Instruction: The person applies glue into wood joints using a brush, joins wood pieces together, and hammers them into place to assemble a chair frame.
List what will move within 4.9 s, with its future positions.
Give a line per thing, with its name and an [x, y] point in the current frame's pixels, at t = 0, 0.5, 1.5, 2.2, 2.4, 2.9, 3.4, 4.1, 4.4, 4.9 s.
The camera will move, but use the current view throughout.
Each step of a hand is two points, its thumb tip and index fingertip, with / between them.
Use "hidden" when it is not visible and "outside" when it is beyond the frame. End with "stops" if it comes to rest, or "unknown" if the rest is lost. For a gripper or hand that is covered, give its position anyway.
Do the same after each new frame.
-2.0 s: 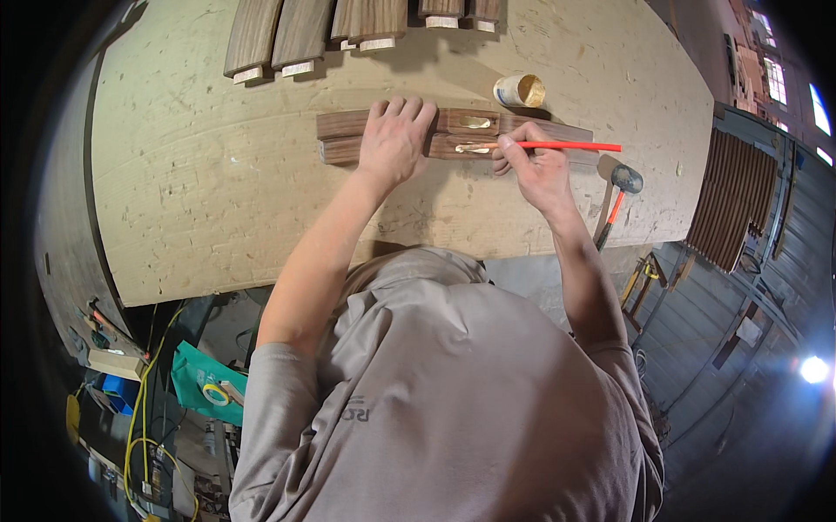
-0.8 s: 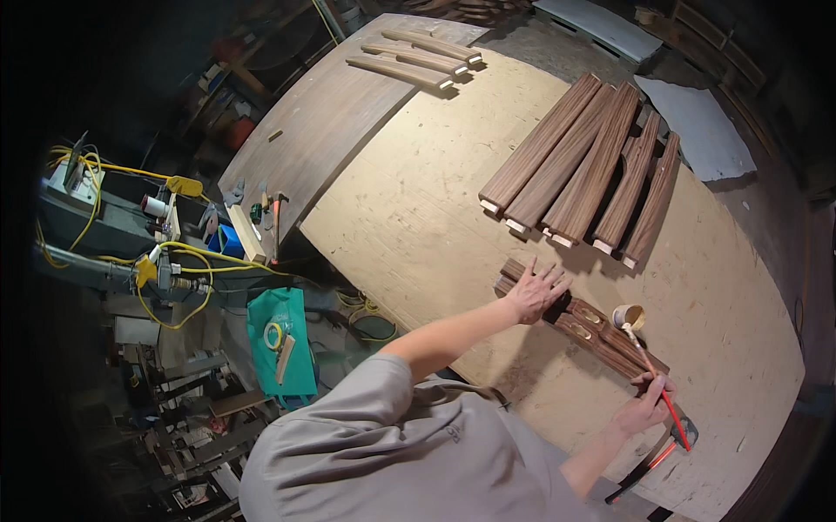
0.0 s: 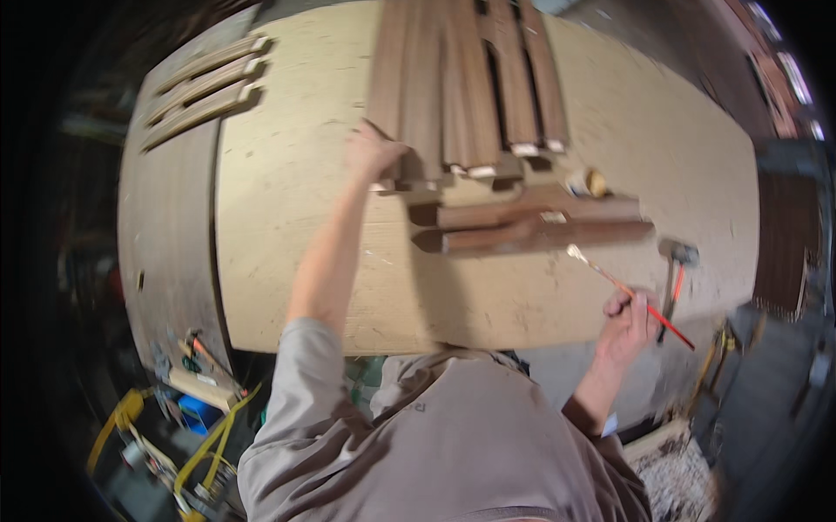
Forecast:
red-handled glue brush: [634, 294] [625, 306] [542, 317] [524, 356] [547, 337] [553, 360] [573, 318] [508, 225] [505, 230] [531, 239]
wide curved wooden slat with tenons: [388, 81] [363, 106] [401, 220] [426, 207] [428, 208] [385, 212] [334, 267] [379, 258] [382, 257] [397, 255]
left hand: [403, 146]/[361, 126] [364, 165]/[345, 160] [398, 253]/[443, 226] [457, 239]/[449, 232] [460, 240]/[449, 234] [403, 269]/[398, 258] [346, 265]/[298, 247] [407, 270]/[375, 216] [407, 271]/[376, 216] [401, 275]/[400, 217]
right hand: [645, 293]/[636, 297] [631, 301]/[624, 302] [536, 301]/[536, 310] [505, 336]/[512, 337] [528, 321]/[532, 324] [542, 345]/[547, 345] [570, 307]/[569, 302] [489, 215]/[497, 205] [488, 219]/[494, 212] [526, 240]/[529, 231]

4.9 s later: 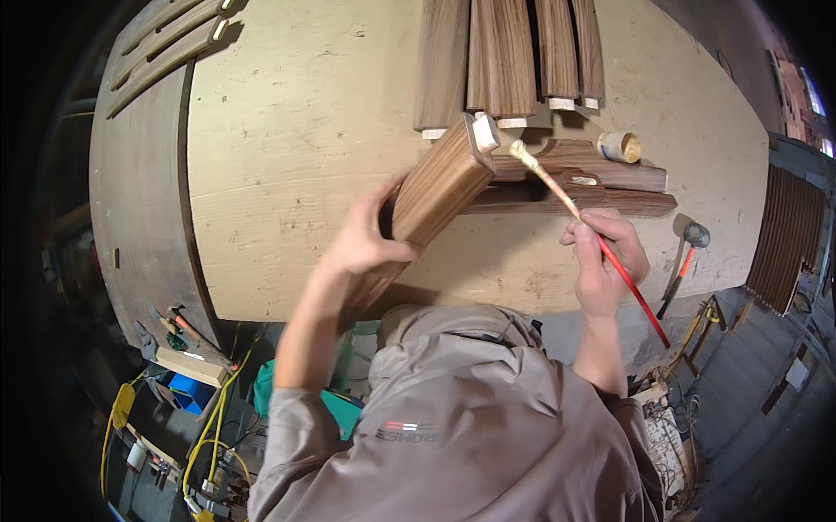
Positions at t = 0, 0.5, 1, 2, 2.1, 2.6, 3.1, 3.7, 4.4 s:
red-handled glue brush: [590, 231] [577, 214] [584, 222] [697, 161] stops
wide curved wooden slat with tenons: [411, 222] [395, 233] [400, 232] [434, 209] [444, 214] [241, 303] [756, 242] [741, 344] [728, 242]
left hand: [415, 245]/[413, 172] [381, 194]/[437, 219] [385, 196]/[442, 222] [446, 233]/[419, 156] [455, 246]/[427, 152] [500, 280]/[531, 192] [608, 288]/[625, 278] [614, 300]/[626, 255] [533, 218]/[535, 190]
right hand: [576, 225]/[582, 214] [576, 212]/[578, 202] [577, 219]/[583, 216] [632, 169]/[636, 174] [613, 188]/[617, 187] [695, 312]/[733, 250] [739, 348]/[796, 232] [768, 377]/[773, 339] [798, 318]/[800, 269]

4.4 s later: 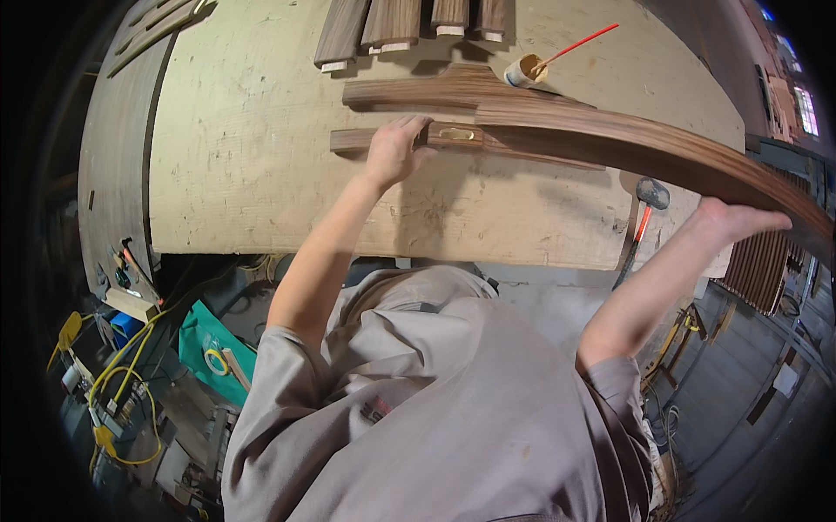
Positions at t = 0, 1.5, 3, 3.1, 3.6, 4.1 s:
wide curved wooden slat with tenons: [673, 154] [616, 85] [599, 149] [599, 158] [645, 111] outside
slim mortised wooden rail: [457, 138] [454, 139] [435, 131] [437, 129] [407, 139] [410, 156]
left hand: [433, 148]/[432, 117] [450, 149]/[440, 129] [547, 147]/[534, 126] [546, 149]/[535, 128] [465, 144]/[442, 103] [580, 31]/outside

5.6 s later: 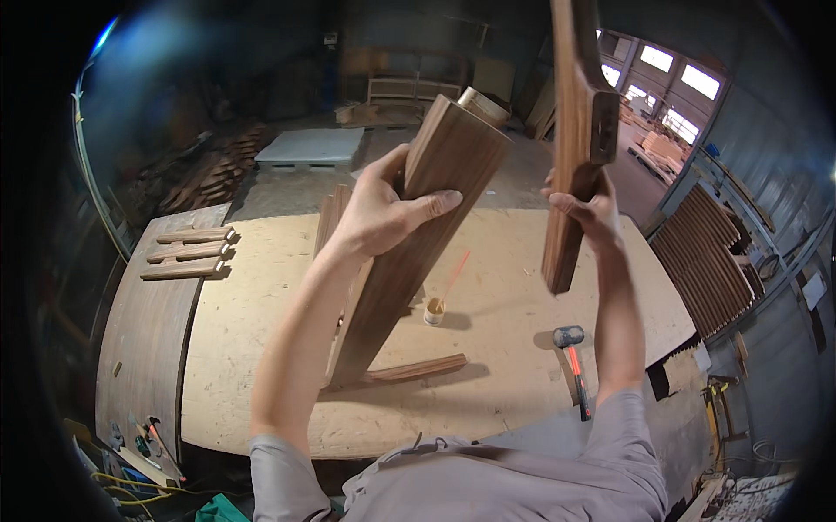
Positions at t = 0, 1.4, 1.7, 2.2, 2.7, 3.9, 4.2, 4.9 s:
rubber mallet with orange and black handle: [575, 363] [575, 363] [575, 363] [575, 363] [575, 363] [575, 363] [563, 366] [746, 268]
wide curved wooden slat with tenons: [405, 254] [417, 235] [418, 236] [426, 224] stops
wooden rail with two holes and a tenon: [583, 111] [515, 62] [510, 61] [491, 55] [483, 62] [406, 74] [375, 72] [487, 75]
left hand: [461, 197]/[440, 156] [501, 154]/[473, 62] [489, 159]/[477, 62] [469, 25]/outside [483, 44]/outside [386, 11]/outside [358, 12]/outside [350, 7]/outside
right hand: [554, 195]/[565, 165] [568, 108]/[576, 48] [574, 108]/[584, 46] [568, 110]/[574, 48] [585, 107]/[588, 37] [567, 146]/[602, 115] [554, 381]/[566, 371] [732, 251]/[730, 263]

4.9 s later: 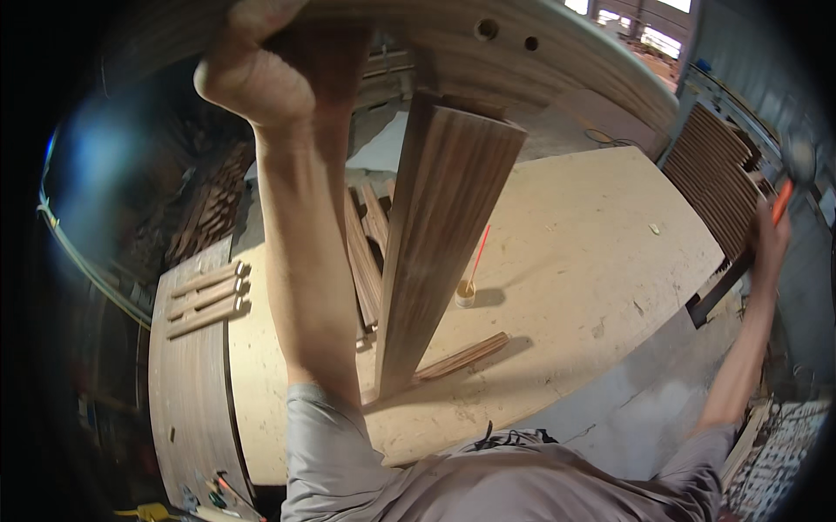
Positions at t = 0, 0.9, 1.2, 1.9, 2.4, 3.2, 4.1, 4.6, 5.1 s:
rubber mallet with orange and black handle: [779, 211] [805, 166] [803, 157] [798, 131] [747, 88] [614, 350] [619, 310] [635, 320] [635, 320]
wide curved wooden slat with tenons: [438, 235] [438, 235] [438, 235] [438, 235] [438, 235] [409, 263] [533, 346] [490, 382] [476, 362]
slim mortised wooden rail: [415, 381] [415, 381] [415, 381] [415, 381] [415, 381] [438, 381] [406, 469] [347, 434] [357, 412]
wooden rail with two holes and a tenon: [477, 46] [455, 36] [448, 37] [513, 55] [513, 54] [372, 101] [604, 289] [578, 342] [565, 322]
left hand: [266, 16]/outside [302, 30]/outside [314, 40]/outside [290, 14]/outside outside [440, 335]/[366, 330] [487, 404]/[477, 351] [473, 408]/[473, 370] [486, 368]/[479, 343]

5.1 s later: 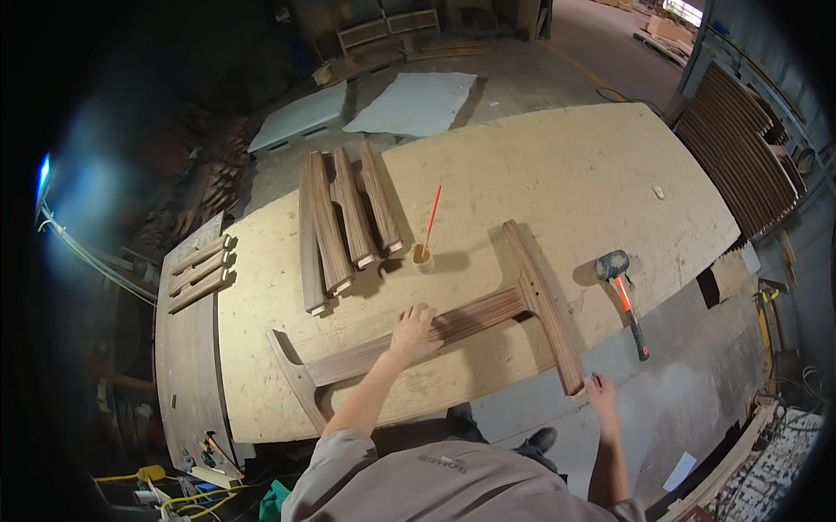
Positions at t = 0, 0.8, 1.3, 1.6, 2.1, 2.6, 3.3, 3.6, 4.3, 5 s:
wide curved wooden slat with tenons: [421, 337] [699, 422] stops
slim mortised wooden rail: [299, 382] [319, 425] stops
wooden rail with two holes and a tenon: [539, 294] [686, 359] stops
left hand: [439, 342]/[433, 315] [640, 395]/[645, 390] [724, 345]/[728, 343] [774, 340]/[778, 340] [787, 331]/[790, 332] unknown
right hand: [589, 380]/[595, 376] [658, 439]/[657, 436] [697, 434]/[694, 434] [690, 457]/[687, 458] [710, 431]/[707, 434] [736, 425]/[731, 427] [758, 406]/[756, 404] [768, 414]/[764, 413] [772, 364]/[770, 361] [753, 373]/[749, 373]

